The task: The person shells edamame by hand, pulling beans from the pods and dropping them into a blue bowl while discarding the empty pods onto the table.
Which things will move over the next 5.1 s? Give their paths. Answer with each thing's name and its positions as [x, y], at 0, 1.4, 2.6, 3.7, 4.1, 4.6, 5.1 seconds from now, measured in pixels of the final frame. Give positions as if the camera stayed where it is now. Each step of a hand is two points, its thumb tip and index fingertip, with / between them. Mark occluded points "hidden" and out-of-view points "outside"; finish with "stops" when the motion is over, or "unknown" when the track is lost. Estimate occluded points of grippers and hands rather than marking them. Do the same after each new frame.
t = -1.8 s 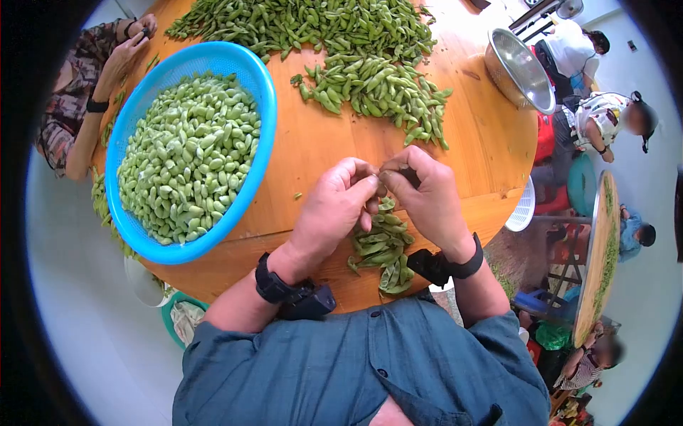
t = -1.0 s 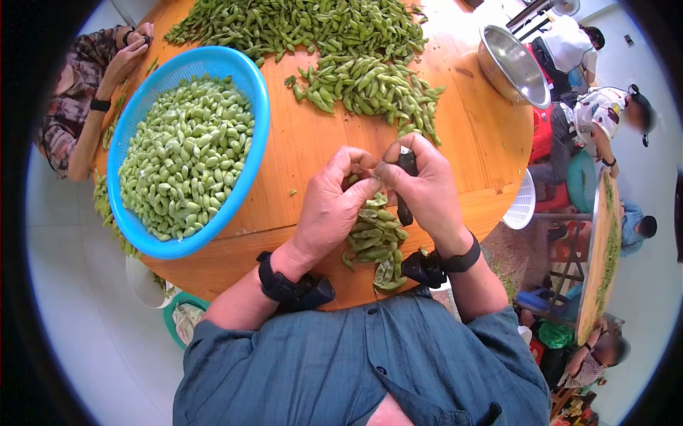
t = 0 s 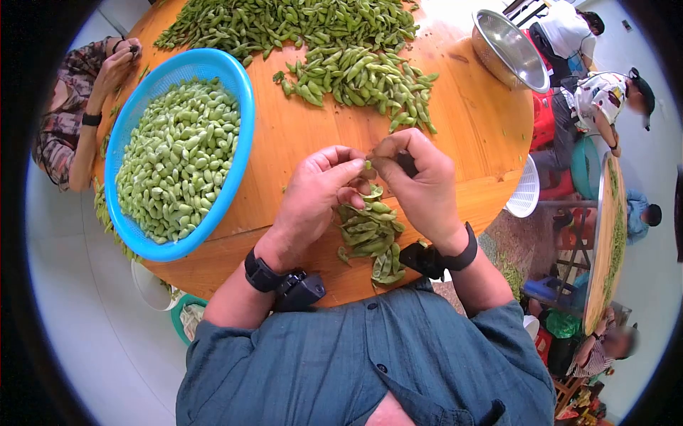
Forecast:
small dark-handled knife: [406, 167] [393, 195] [381, 156] [427, 163] [417, 156] hidden hidden
green edamame pod: [368, 165] [369, 196] hidden hidden hidden hidden hidden
green edamame pod: hidden hidden hidden hidden [389, 147] [386, 160] [385, 166]
left hand: [361, 156]/[367, 157] [362, 199]/[355, 191] [338, 175]/[340, 154] [400, 130]/[392, 120] [385, 149]/[383, 155] [381, 161]/[379, 159] [379, 163]/[380, 176]
right hand: [378, 162]/[382, 156] [379, 197]/[380, 185] [382, 163]/[390, 155] [427, 164]/[423, 154] [415, 156]/[407, 144] [399, 165]/[396, 156] [396, 166]/[395, 163]

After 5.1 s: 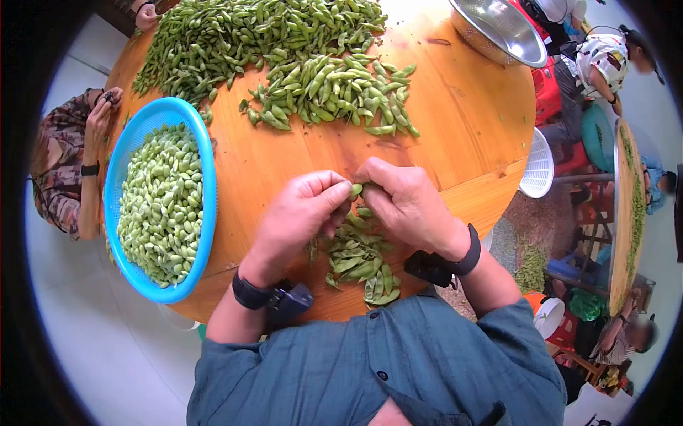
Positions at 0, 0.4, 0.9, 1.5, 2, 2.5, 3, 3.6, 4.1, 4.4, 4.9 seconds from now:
small dark-handled knife: hidden hidden hidden hidden [391, 190] [384, 192] [404, 183] [394, 187] [396, 180] stops
green edamame pod: [356, 190] [358, 184] [351, 179] [354, 171] [359, 191] [356, 189] [358, 194] hidden hidden hidden hidden
left hand: [350, 187]/[353, 199] [351, 189]/[348, 181] [343, 172]/[350, 178] [305, 157]/[316, 164] [348, 183]/[355, 196] [347, 177]/[362, 189] [339, 180]/[345, 186] [361, 199]/[349, 190] [363, 201]/[357, 185] [362, 198]/[356, 188] [359, 191]/[355, 194]
right hand: [369, 187]/[366, 184] [370, 184]/[367, 181] [368, 187]/[364, 183] [380, 175]/[378, 172] [363, 196]/[363, 184] [360, 192]/[367, 186] [377, 187]/[383, 182] [381, 187]/[376, 171] [374, 183]/[378, 184] [374, 184]/[374, 189] [374, 179]/[379, 176]

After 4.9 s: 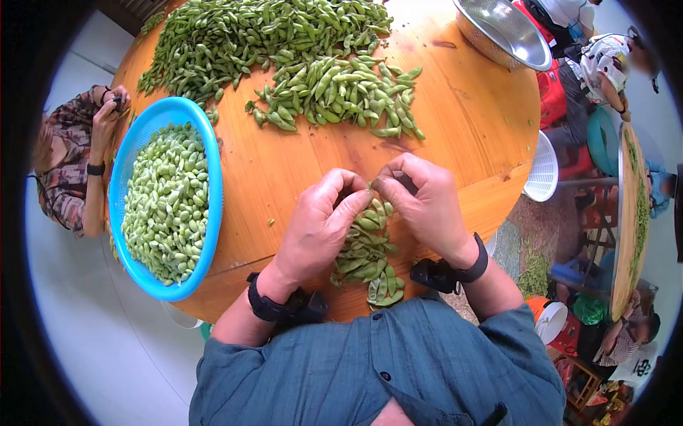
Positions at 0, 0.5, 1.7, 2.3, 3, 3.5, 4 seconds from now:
small dark-handled knife: [404, 182] [404, 183] [411, 167] [389, 177] hidden hidden [393, 189]
green edamame pod: hidden hidden [389, 160] [372, 175] [368, 183] [355, 184] [361, 193]
left hand: [364, 193]/[360, 196] [376, 194]/[370, 187] [377, 162]/[373, 166] [367, 181]/[357, 182] [366, 189]/[353, 181] [341, 173]/[346, 176] [355, 185]/[362, 194]
right hand: [379, 181]/[384, 178] [379, 186]/[378, 190] [407, 167]/[400, 159] [385, 179]/[379, 168] [382, 180]/[375, 176] [384, 185]/[376, 185] [362, 199]/[362, 185]

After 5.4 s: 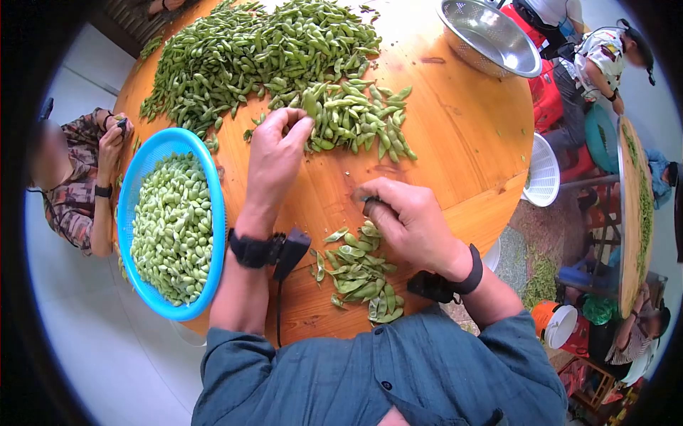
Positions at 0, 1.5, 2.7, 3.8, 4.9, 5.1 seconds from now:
small dark-handled knife: [376, 204] hidden [385, 244] hidden hidden hidden
long green edamame pod: [309, 105] [352, 206] [345, 206] [343, 221] stops
left hand: [307, 119]/[309, 123] [339, 216]/[345, 220] [345, 204]/[342, 211] [347, 235]/[330, 214] [336, 219]/[338, 221] [318, 209]/[327, 210]
right hand: [372, 203]/[361, 194] [367, 202]/[359, 200] [349, 215]/[351, 228] [350, 223]/[348, 236] [351, 223]/[349, 233] [355, 214]/[352, 224]

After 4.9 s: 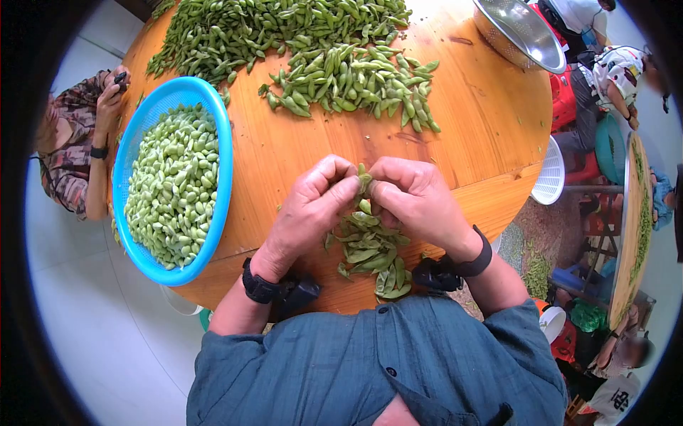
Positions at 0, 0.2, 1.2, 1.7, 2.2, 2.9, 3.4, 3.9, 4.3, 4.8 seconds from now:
small dark-handled knife: hidden hidden hidden hidden [390, 182] [394, 190] [391, 181] [392, 189] [383, 175] [373, 183]
long green edamame pod: [363, 182] [360, 180] [345, 167] [343, 176] [361, 165] [363, 170] [363, 175] [365, 177] [366, 176] [336, 211]
handful of shelled beans: hidden hidden [318, 197] [321, 194] [323, 191] [327, 195] [330, 199] [265, 200] [204, 202] hidden
left hand: [356, 181]/[357, 184] [336, 169]/[345, 171] [337, 188]/[335, 189] [325, 178]/[328, 168] [356, 185]/[352, 180] [348, 175]/[344, 192] [364, 196]/[349, 190] [353, 185]/[359, 184] [217, 184]/[214, 172] [163, 181]/[155, 164]
right hand: [372, 187]/[367, 197] [376, 178]/[371, 189] [352, 174]/[370, 167] [345, 191]/[359, 170] [362, 175]/[357, 173] [367, 177]/[364, 177] [372, 183]/[372, 179] [372, 186]/[367, 189] [375, 176]/[380, 171] [374, 203]/[364, 191]

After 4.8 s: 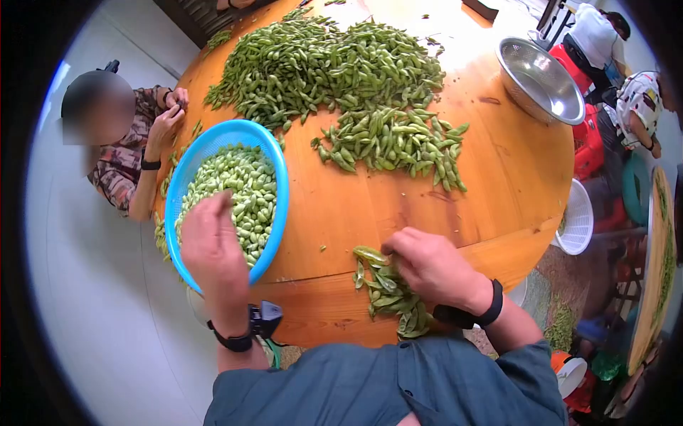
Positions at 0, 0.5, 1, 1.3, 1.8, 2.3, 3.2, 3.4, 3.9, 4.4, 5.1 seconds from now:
small dark-handled knife: [405, 235] [395, 241] [414, 217] [415, 222] [420, 228] [421, 226] [410, 227] [410, 227] [414, 227] hidden hidden
green edamame pod: hidden hidden [396, 202] [400, 215] [407, 223] [396, 225] [395, 221] [396, 220] [399, 222] [398, 226] [395, 226]
left hand: [227, 210]/[222, 195] [404, 134]/[403, 122] [390, 203]/[392, 209] [394, 221]/[394, 224] [401, 229]/[397, 227] [383, 220]/[390, 218] [387, 228]/[387, 222] [391, 233]/[389, 225] [395, 234]/[393, 228] [395, 240]/[385, 230] [399, 228]/[388, 227]
right hand: [404, 252]/[395, 241] [401, 247]/[397, 240] [416, 221]/[404, 212] [416, 221]/[405, 216] [415, 224]/[407, 216] [415, 228]/[408, 221] [411, 232]/[404, 224] [410, 231]/[403, 225] [409, 224]/[405, 217] [410, 228]/[406, 225] [402, 233]/[400, 242]

